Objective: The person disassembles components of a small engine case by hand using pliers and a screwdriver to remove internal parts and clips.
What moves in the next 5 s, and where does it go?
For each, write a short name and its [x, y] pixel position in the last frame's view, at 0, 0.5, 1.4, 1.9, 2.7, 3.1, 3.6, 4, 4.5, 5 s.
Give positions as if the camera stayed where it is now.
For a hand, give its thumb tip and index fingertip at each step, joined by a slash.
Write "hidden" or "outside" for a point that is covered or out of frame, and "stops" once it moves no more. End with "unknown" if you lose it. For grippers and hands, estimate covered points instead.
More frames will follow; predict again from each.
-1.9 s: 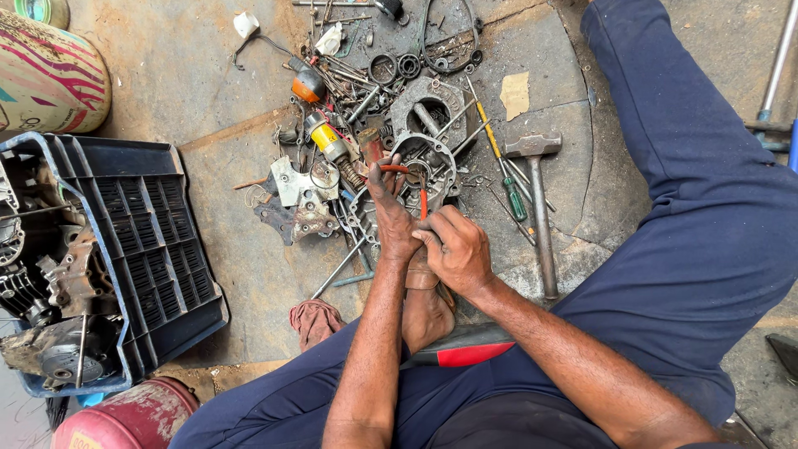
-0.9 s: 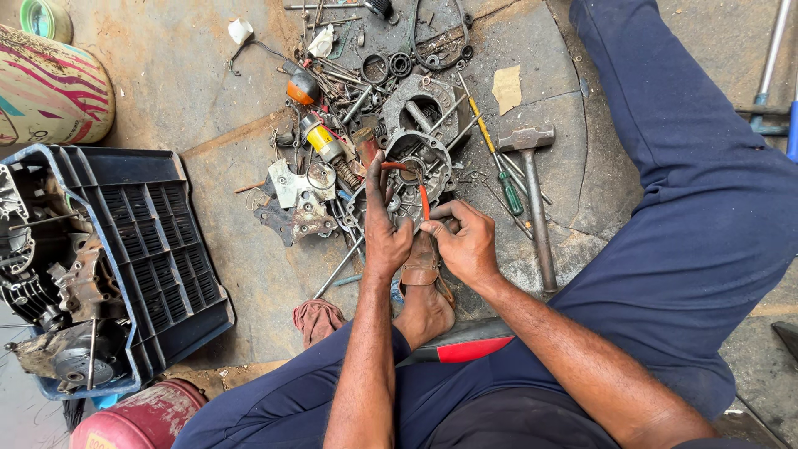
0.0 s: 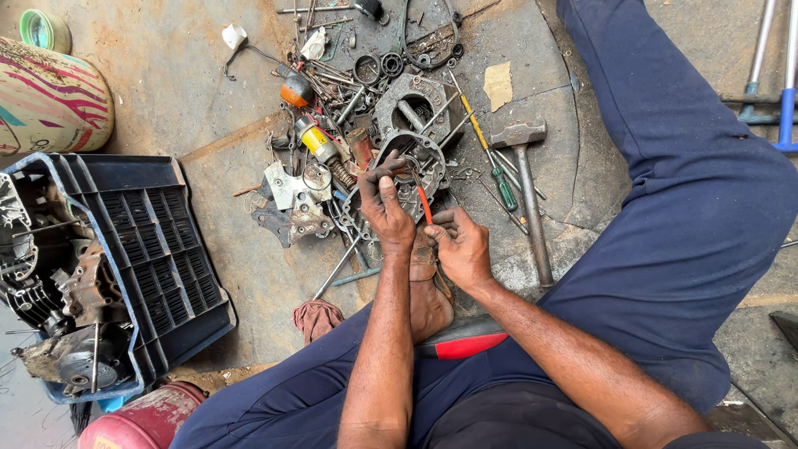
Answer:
orange-handled circlip pliers: [413, 182] [416, 186] [406, 189] [409, 192] [409, 195] [410, 193] [407, 195] [405, 195] [401, 195] [399, 186]
left hand: [384, 178]/[392, 173] [397, 180]/[396, 175] [372, 171]/[428, 203] [400, 182]/[430, 202] [403, 184]/[434, 204] [400, 183]/[432, 201] [400, 182]/[430, 198] [397, 183]/[431, 200] [387, 185]/[429, 202] [381, 177]/[424, 201]
right hand: [428, 226]/[434, 223] [432, 226]/[436, 224] [426, 238]/[429, 235] [430, 241]/[441, 236] [427, 240]/[437, 236] [425, 240]/[431, 235] [481, 195]/[488, 186] [474, 200]/[479, 191] [443, 224]/[448, 214] [415, 247]/[416, 231]

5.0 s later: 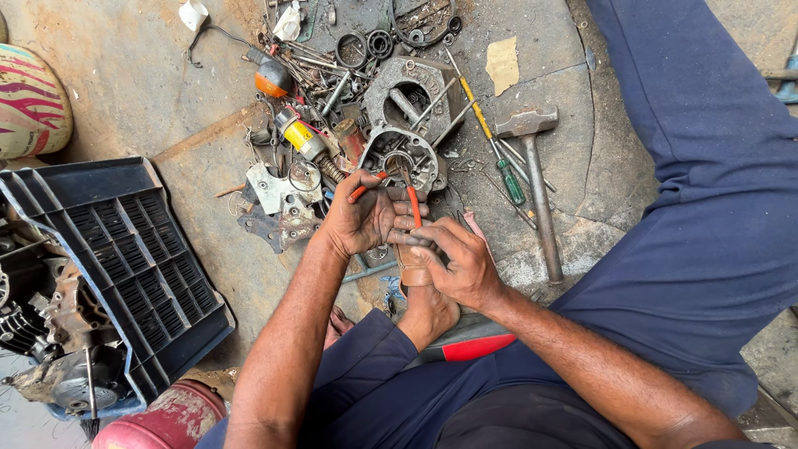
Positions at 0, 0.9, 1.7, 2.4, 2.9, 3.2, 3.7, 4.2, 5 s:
orange-handled circlip pliers: [395, 185] [401, 193] [391, 187] [400, 193] [403, 193] [405, 193] [407, 197] [406, 194] [417, 191]
left hand: [375, 175]/[424, 196] [400, 185]/[433, 198] [383, 177]/[416, 197] [394, 182]/[427, 199] [396, 180]/[431, 193] [399, 182]/[431, 197] [402, 188]/[431, 197] [404, 190]/[423, 195] [417, 210]/[416, 200]
right hand: [417, 253]/[418, 236] [422, 240]/[421, 233] [415, 244]/[406, 232] [431, 245]/[426, 236] [438, 243]/[429, 234] [438, 242]/[432, 232] [442, 245]/[434, 235] [412, 250]/[406, 225] [397, 251]/[371, 233]

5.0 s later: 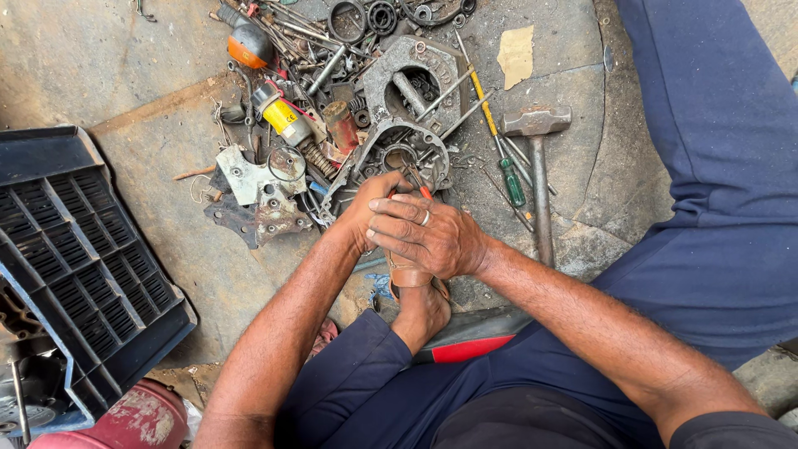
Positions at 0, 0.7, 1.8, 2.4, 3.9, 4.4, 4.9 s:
orange-handled circlip pliers: [414, 186] [413, 183] [401, 175] [398, 174] [436, 163] [430, 158] [416, 163]
green and yellow screwdriver: [495, 136] [495, 136] [495, 136] [492, 158] [355, 274] [350, 276] [346, 280]
left hand: [409, 204]/[407, 192] [404, 188]/[415, 190] [506, 225]/[496, 204] [506, 220]/[483, 210] [346, 304]/[348, 282] [351, 301]/[348, 285] [346, 305]/[348, 285]
right hand: [397, 253]/[371, 235] [396, 252]/[378, 234] [400, 233]/[376, 219] [405, 228]/[375, 210] [466, 188]/[433, 188] [457, 177]/[424, 167] [442, 175]/[408, 159]

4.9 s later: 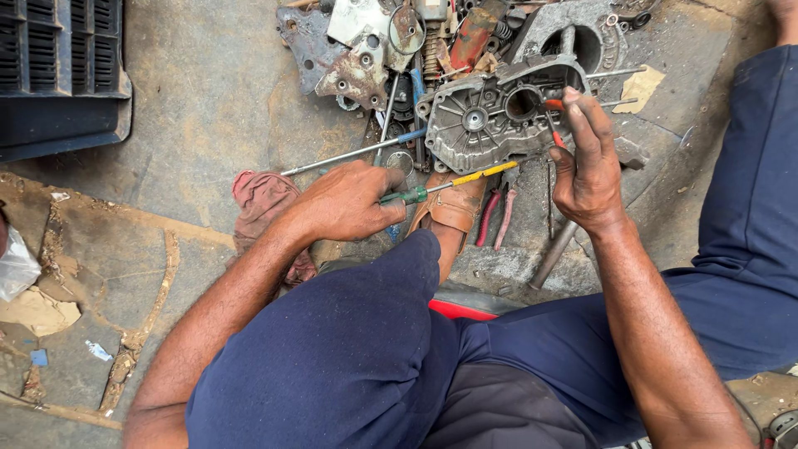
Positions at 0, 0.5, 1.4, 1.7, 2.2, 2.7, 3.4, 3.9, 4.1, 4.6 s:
green and yellow screwdriver: [449, 185] [436, 177] [424, 154] [426, 153] [429, 152] [432, 151] [443, 155] [454, 163] [449, 158] [456, 142]
left hand: [396, 214]/[393, 196] [377, 206]/[374, 191] [377, 186]/[367, 180] [380, 186]/[369, 180] [385, 183]/[372, 179] [384, 187]/[374, 181] [402, 185]/[385, 185] [415, 190]/[405, 180] [412, 190]/[411, 165] [415, 172]/[417, 147]
right hand: [555, 145]/[565, 109] [538, 139]/[550, 102] [541, 138]/[545, 105] [552, 137]/[553, 104] [559, 135]/[562, 109] [550, 138]/[553, 122] [558, 134]/[560, 128] stops

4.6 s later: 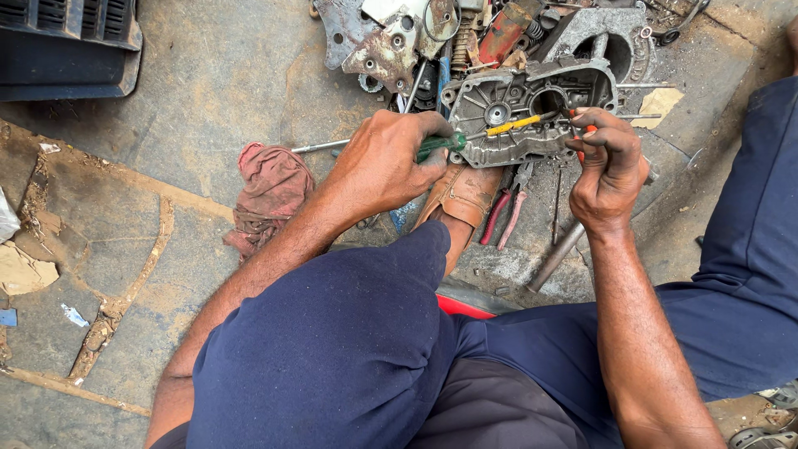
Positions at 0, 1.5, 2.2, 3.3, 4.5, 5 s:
green and yellow screwdriver: [484, 133] [524, 121] [528, 145] [526, 156] stops
left hand: [440, 160]/[443, 135] [474, 143]/[486, 123] [505, 200]/[517, 161] [494, 218]/[516, 174] [490, 218]/[517, 181] [500, 214]/[518, 182]
right hand: [586, 135]/[590, 135] [596, 144]/[595, 136] [588, 147]/[581, 135] [597, 147]/[587, 117] [589, 161]/[598, 143] [571, 162]/[576, 142]

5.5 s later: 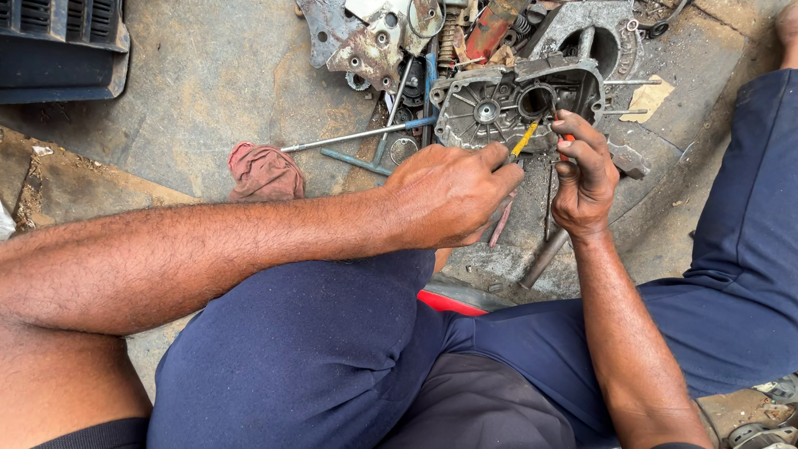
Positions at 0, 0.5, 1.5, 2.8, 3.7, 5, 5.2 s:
orange-handled circlip pliers: [562, 135] [551, 123] [644, 133] stops
green and yellow screwdriver: [514, 155] [506, 157] [541, 211] [564, 144] [561, 103] [566, 119] [569, 105]
grey metal engine case cover: [515, 109] [515, 111] [520, 112] [572, 129] [534, 115] stops
left hand: [481, 220]/[503, 180] [468, 217]/[490, 179] [494, 223]/[505, 208] [561, 161]/[585, 162] [567, 109]/[571, 77] [564, 155]/[580, 123] [578, 144]/[582, 113]
right hand: [552, 161]/[559, 147] [565, 131]/[564, 125] [577, 224]/[591, 205] [597, 180]/[602, 169] [566, 178]/[568, 170] [514, 187]/[530, 174] [515, 188]/[531, 174]

